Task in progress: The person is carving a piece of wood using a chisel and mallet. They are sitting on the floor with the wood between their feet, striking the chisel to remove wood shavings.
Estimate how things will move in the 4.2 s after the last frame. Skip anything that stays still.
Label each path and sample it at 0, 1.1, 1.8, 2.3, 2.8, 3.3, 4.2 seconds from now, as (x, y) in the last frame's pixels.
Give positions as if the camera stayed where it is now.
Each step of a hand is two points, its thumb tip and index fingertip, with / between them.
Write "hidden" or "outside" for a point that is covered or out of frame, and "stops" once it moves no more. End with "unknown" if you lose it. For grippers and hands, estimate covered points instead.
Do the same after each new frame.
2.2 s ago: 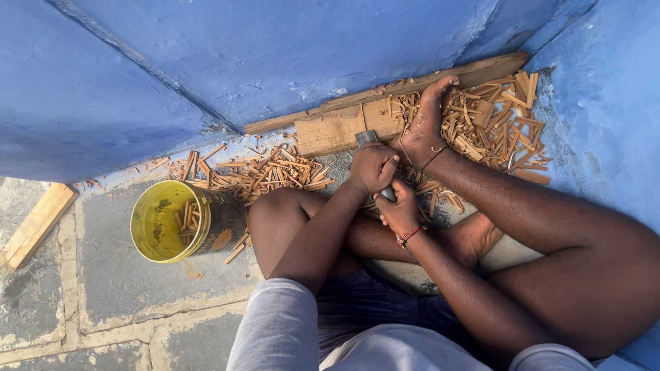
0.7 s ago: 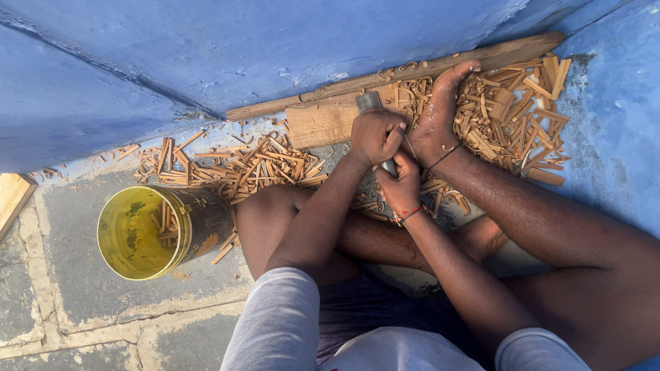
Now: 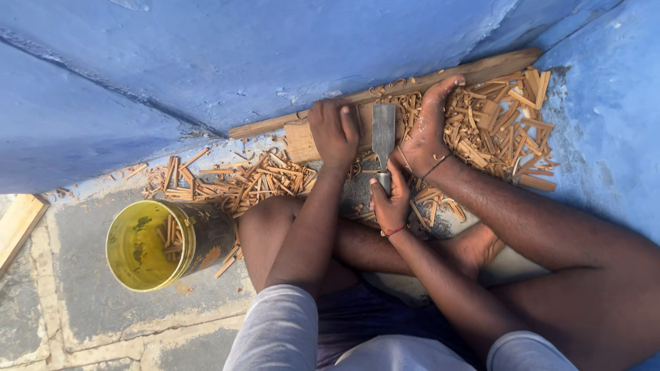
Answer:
wide flat metal chisel: (384, 153) (387, 153) (384, 160) (396, 146) (399, 148) (397, 135) (428, 130)
left hand: (347, 110)/(345, 107) (294, 190)/(293, 181) (166, 252)/(149, 240) (431, 180)/(438, 168) (534, 133)/(543, 125) (513, 123)/(522, 118) unknown
right hand: (372, 182)/(384, 158) (374, 179)/(386, 163) (372, 183)/(385, 165) (379, 178)/(393, 167) (377, 188)/(389, 173) (379, 208)/(389, 192) (352, 185)/(360, 168)

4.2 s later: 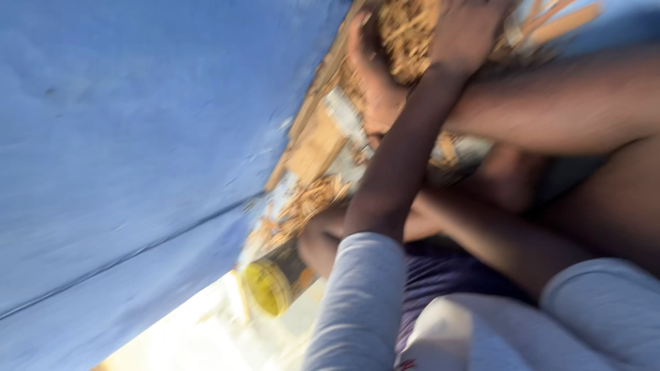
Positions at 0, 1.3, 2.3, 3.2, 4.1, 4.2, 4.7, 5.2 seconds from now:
wide flat metal chisel: (356, 132) (312, 166) (319, 184) stops
right hand: (317, 227)/(311, 212) (328, 232)/(325, 215) (323, 208)/(325, 191) stops

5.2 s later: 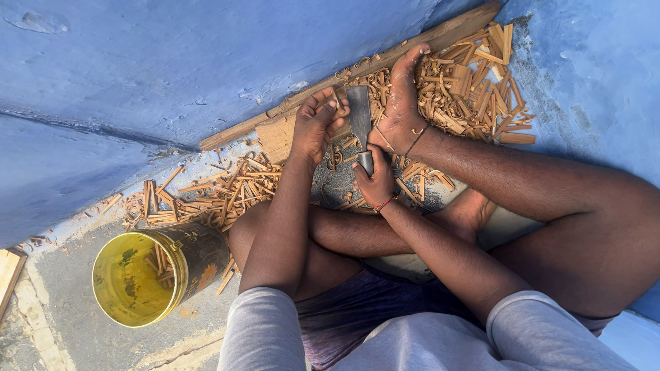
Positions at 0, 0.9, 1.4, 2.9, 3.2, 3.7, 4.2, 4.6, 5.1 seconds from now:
wide flat metal chisel: (362, 136) (363, 135) (362, 135) (371, 147) (380, 159) (364, 160) stops
left hand: (333, 102)/(331, 90) (328, 113)/(324, 95) (332, 122)/(331, 110) (339, 120)/(336, 115) (342, 120)/(339, 106) (393, 158)/(383, 159) stops
right hand: (353, 164)/(360, 148) (354, 163)/(361, 147) (354, 164)/(360, 147) (372, 171)/(373, 150) (381, 186)/(384, 161) (368, 194)/(368, 185) stops

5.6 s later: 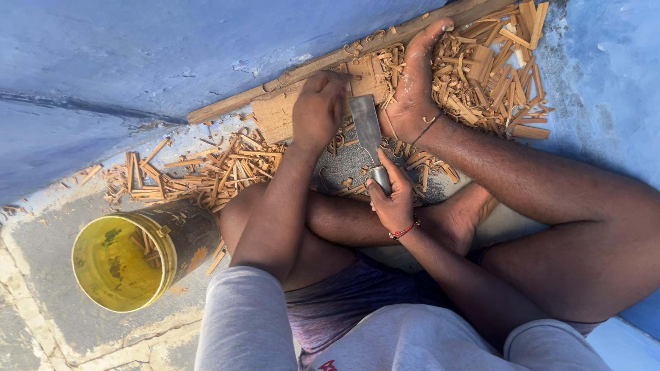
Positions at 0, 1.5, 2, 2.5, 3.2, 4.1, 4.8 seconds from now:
wide flat metal chisel: (372, 150) (366, 149) (366, 148) (366, 148) (365, 148) (365, 148) (364, 140)
left hand: (338, 93)/(349, 79) (332, 88)/(346, 84) (333, 88)/(346, 84) (331, 87)/(347, 83) (331, 87)/(344, 85) (349, 146)/(347, 104) (358, 141)/(354, 111)

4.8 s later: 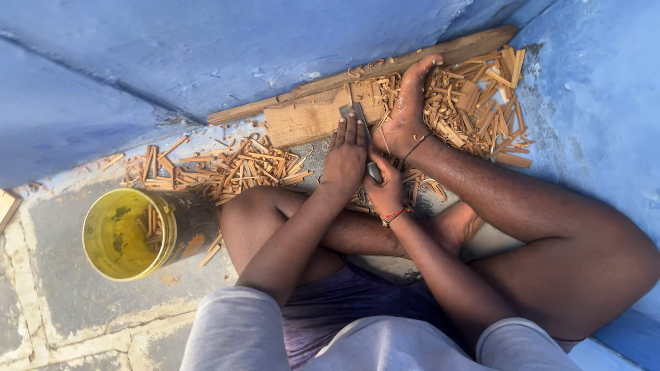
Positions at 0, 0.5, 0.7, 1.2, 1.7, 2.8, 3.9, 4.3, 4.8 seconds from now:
wide flat metal chisel: (363, 148) (359, 148) (358, 152) (358, 148) (357, 152) (359, 144) (355, 137) (388, 133) (413, 119)
left hand: (358, 148)/(356, 121) (353, 150)/(353, 123) (353, 148)/(352, 121) (353, 153)/(355, 127) (358, 154)/(356, 128) (354, 143)/(359, 117) (352, 136)/(358, 112) (329, 115)/(336, 103) (337, 115)/(349, 104)
right hand: (367, 179)/(368, 152) (362, 181)/(366, 154) (360, 179)/(364, 154) (359, 178)/(363, 153) (359, 183)/(359, 173) (361, 174)/(362, 152) (354, 163)/(359, 140) (375, 159)/(394, 133) (401, 143)/(419, 120)

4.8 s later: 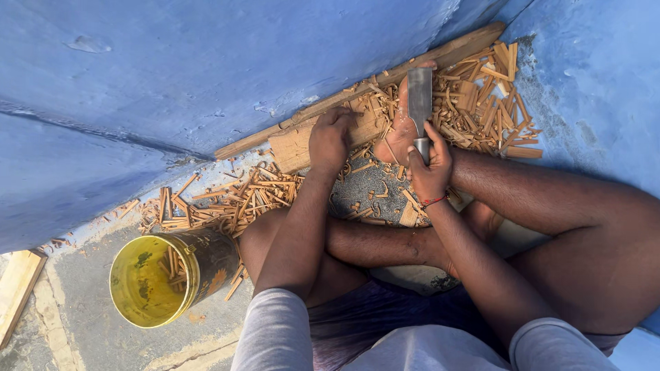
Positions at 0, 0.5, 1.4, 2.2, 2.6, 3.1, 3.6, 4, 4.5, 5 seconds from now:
wide flat metal chisel: (421, 124) (427, 119) (426, 121) (423, 120) (420, 126) (382, 170) (369, 166) (367, 154) (364, 150) (387, 143)
left hand: (344, 131)/(354, 118) (352, 117)/(356, 112) (351, 119)/(350, 112) (351, 130)/(351, 125) (358, 128)/(352, 123) (371, 180)/(364, 138) (363, 165)/(357, 140) (361, 156)/(357, 129) (359, 160)/(356, 129) (336, 143)/(334, 111)
right hand: (412, 149)/(427, 123) (415, 144)/(432, 119) (415, 145)/(432, 121) (413, 147)/(429, 121) (409, 155)/(427, 122) (383, 199)/(388, 168) (374, 192)/(374, 168) (371, 181)/(372, 159) (368, 176)/(370, 154) (383, 169)/(391, 142)

